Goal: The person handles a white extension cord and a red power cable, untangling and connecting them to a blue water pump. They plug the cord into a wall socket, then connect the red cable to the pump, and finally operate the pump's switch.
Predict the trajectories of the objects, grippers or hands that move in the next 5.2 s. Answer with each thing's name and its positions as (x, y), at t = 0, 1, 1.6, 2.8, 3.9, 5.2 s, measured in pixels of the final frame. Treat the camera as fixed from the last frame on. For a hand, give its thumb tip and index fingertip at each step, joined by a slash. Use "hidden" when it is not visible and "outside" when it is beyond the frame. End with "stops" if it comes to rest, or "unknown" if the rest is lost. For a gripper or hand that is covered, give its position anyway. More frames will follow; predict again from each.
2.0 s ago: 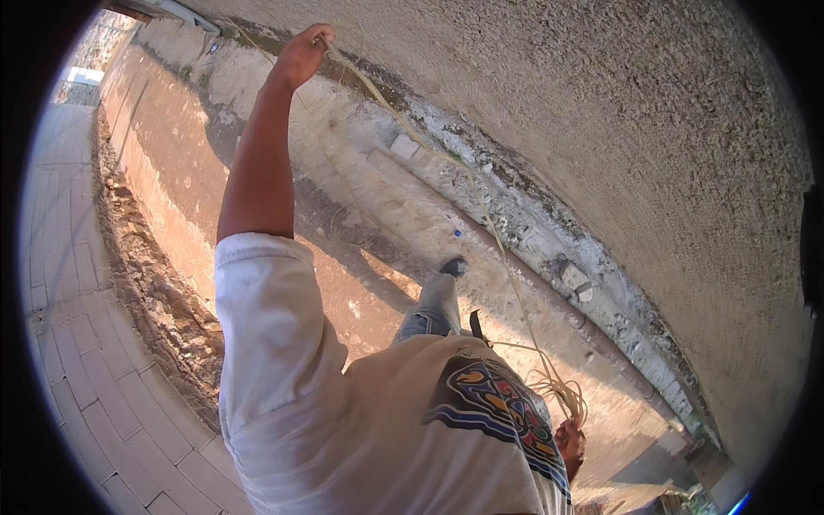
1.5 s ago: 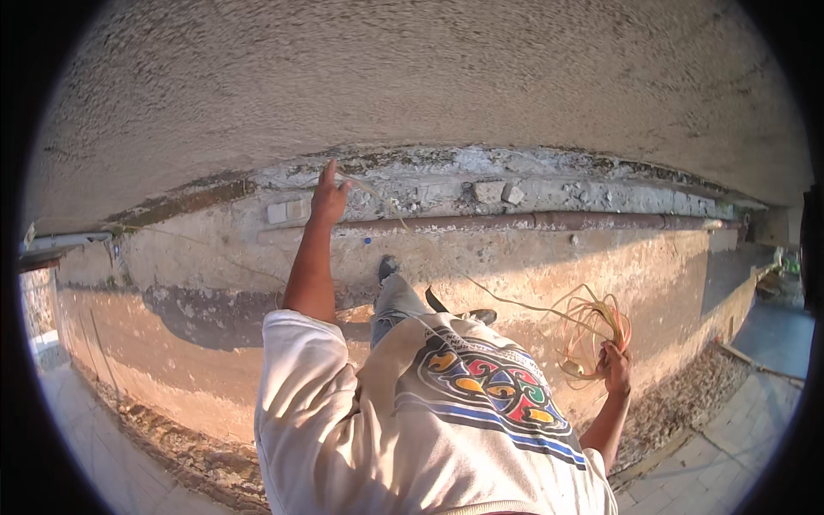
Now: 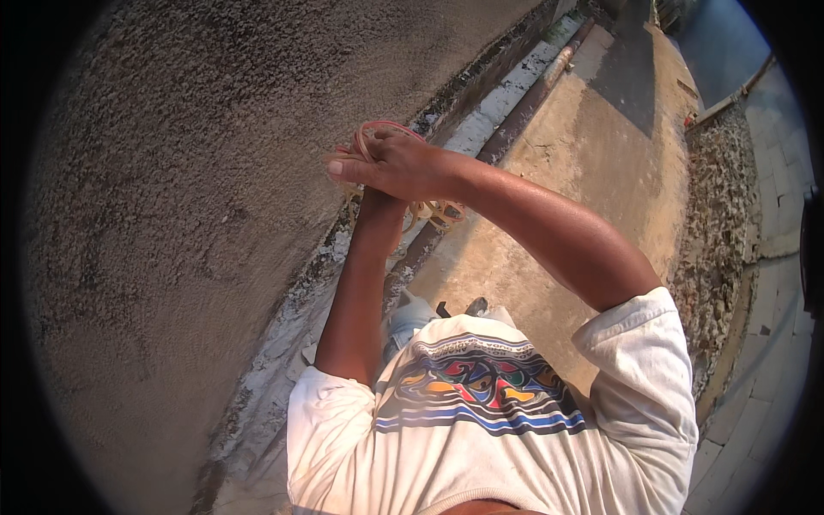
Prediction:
red and beige extension cord with white socket: (406, 174) (525, 35) (563, 33) (589, 24) (568, 53) outside
left hand: (416, 174)/(407, 155) (530, 19)/(537, 8) (543, 20)/(545, 23) (531, 40)/(526, 45) (559, 89)/(557, 91) outside
right hand: (338, 166)/(373, 160) (540, 55)/(531, 50) (580, 7)/(580, 8) (614, 24)/(617, 27) (612, 79)/(611, 79) (582, 25)/(579, 24)

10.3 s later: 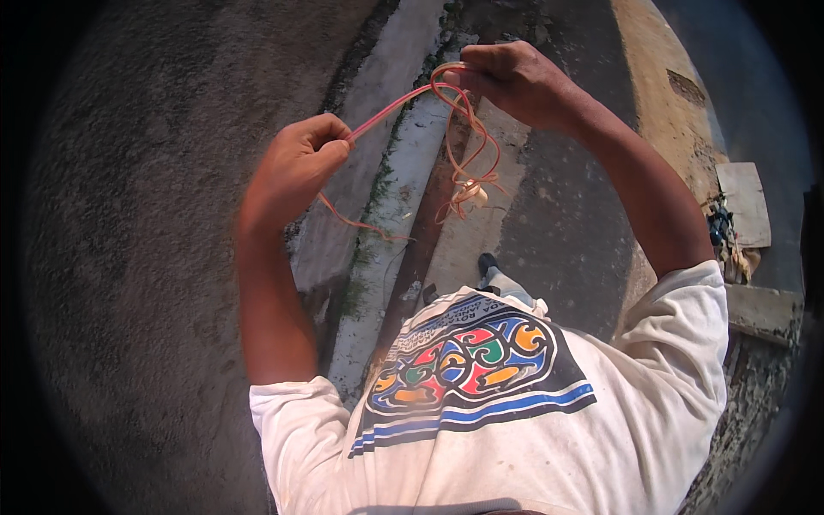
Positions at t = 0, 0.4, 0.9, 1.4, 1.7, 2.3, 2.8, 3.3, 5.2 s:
red and beige extension cord with white socket: (457, 135) (454, 145) (402, 100) (352, 148) (354, 155) (351, 169) (352, 179) (380, 148) (496, 219)
left hand: (349, 147)/(352, 148) (445, 93)/(431, 99) (377, 35)/(382, 37) (270, 107)/(285, 112) (268, 130)/(288, 130) (265, 150)/(286, 151) (286, 151)/(303, 159) (339, 100)/(357, 116) (244, 197)/(240, 201)
right hand: (448, 91)/(473, 93) (420, 46)/(417, 49) (438, 196)/(433, 168) (449, 190)/(437, 167) (460, 156)/(459, 140) (461, 189)/(449, 182) (499, 189)/(481, 187) (428, 181)/(422, 190) unknown

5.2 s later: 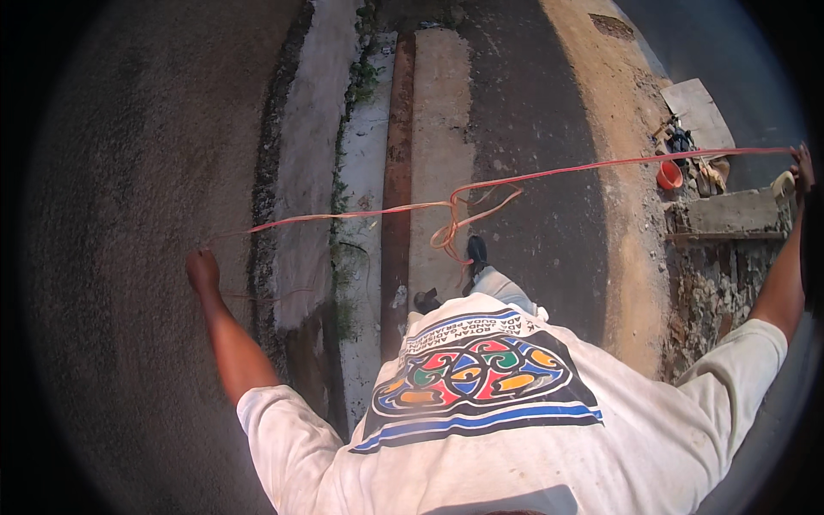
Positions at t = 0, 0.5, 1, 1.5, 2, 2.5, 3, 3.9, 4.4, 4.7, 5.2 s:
red and beige extension cord with white socket: (457, 203) (565, 209) (715, 228) (704, 232) (701, 174) (672, 129) (710, 147) (715, 128) (722, 149) (694, 108) (709, 153)
left hand: (204, 249)/(201, 254) (378, 115)/(368, 120) (591, 182)/(586, 172) (703, 229)/(698, 228) (723, 107)/(722, 112) (662, 8)/(660, 6) (712, 122)/(720, 127) (723, 113)/(720, 114) (721, 81)/(718, 82) stops

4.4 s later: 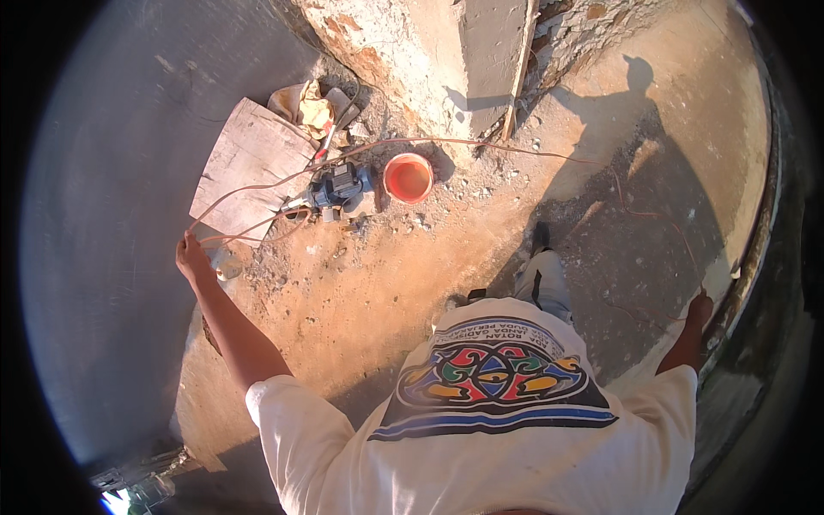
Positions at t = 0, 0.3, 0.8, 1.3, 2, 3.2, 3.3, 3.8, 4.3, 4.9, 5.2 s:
red and beige extension cord with white socket: (425, 142) (414, 286) (447, 169) (353, 158) (271, 213) (306, 12) outside (361, 7) (391, 47) (386, 45) (386, 32)
left hand: (186, 231)/(196, 235) (181, 220)/(187, 227) (189, 217)/(193, 230) (174, 246)/(180, 258) (147, 172)/(152, 179) (197, 2)/(195, 1) (206, 12)/(204, 14) (312, 61)/(311, 59) (381, 62)/(384, 67) (373, 31)/(377, 32) (361, 29)/(365, 30)
right hand: (700, 291)/(701, 292) (663, 304)/(660, 307) (490, 157)/(491, 153) (385, 154)/(379, 148) (536, 115)/(539, 120) (416, 31)/(426, 38) outside (384, 3)/(389, 3) (408, 39)/(411, 39) (394, 39)/(401, 36) (404, 26)/(408, 25)

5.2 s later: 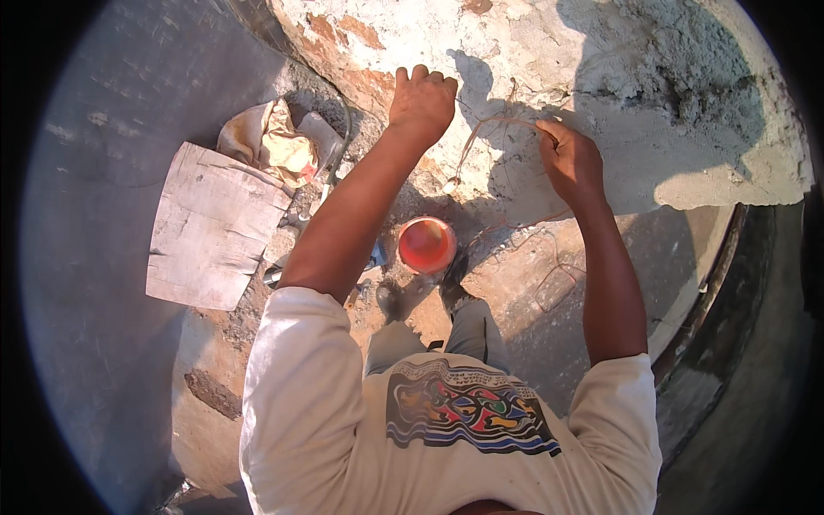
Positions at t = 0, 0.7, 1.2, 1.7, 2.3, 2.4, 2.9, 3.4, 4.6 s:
red and beige extension cord with white socket: (496, 122) (507, 148) (493, 126) (497, 139) (499, 140) (499, 144) (484, 190) (432, 244) (437, 212)
left hand: (441, 95)/(443, 93) (476, 94)/(451, 61) (486, 92)/(495, 100) (493, 118)/(491, 128) (503, 133)/(485, 146) (505, 133)/(485, 145) (495, 198)/(478, 206) (394, 284)/(390, 262) (349, 305)/(351, 305)
right hand: (542, 138)/(538, 125) (516, 200)/(523, 181) (499, 138)/(502, 143) (504, 157)/(495, 156) (507, 149)/(503, 147) (509, 151)/(506, 147) (474, 240)/(480, 220) (399, 284)/(395, 286) (410, 258)/(412, 244)

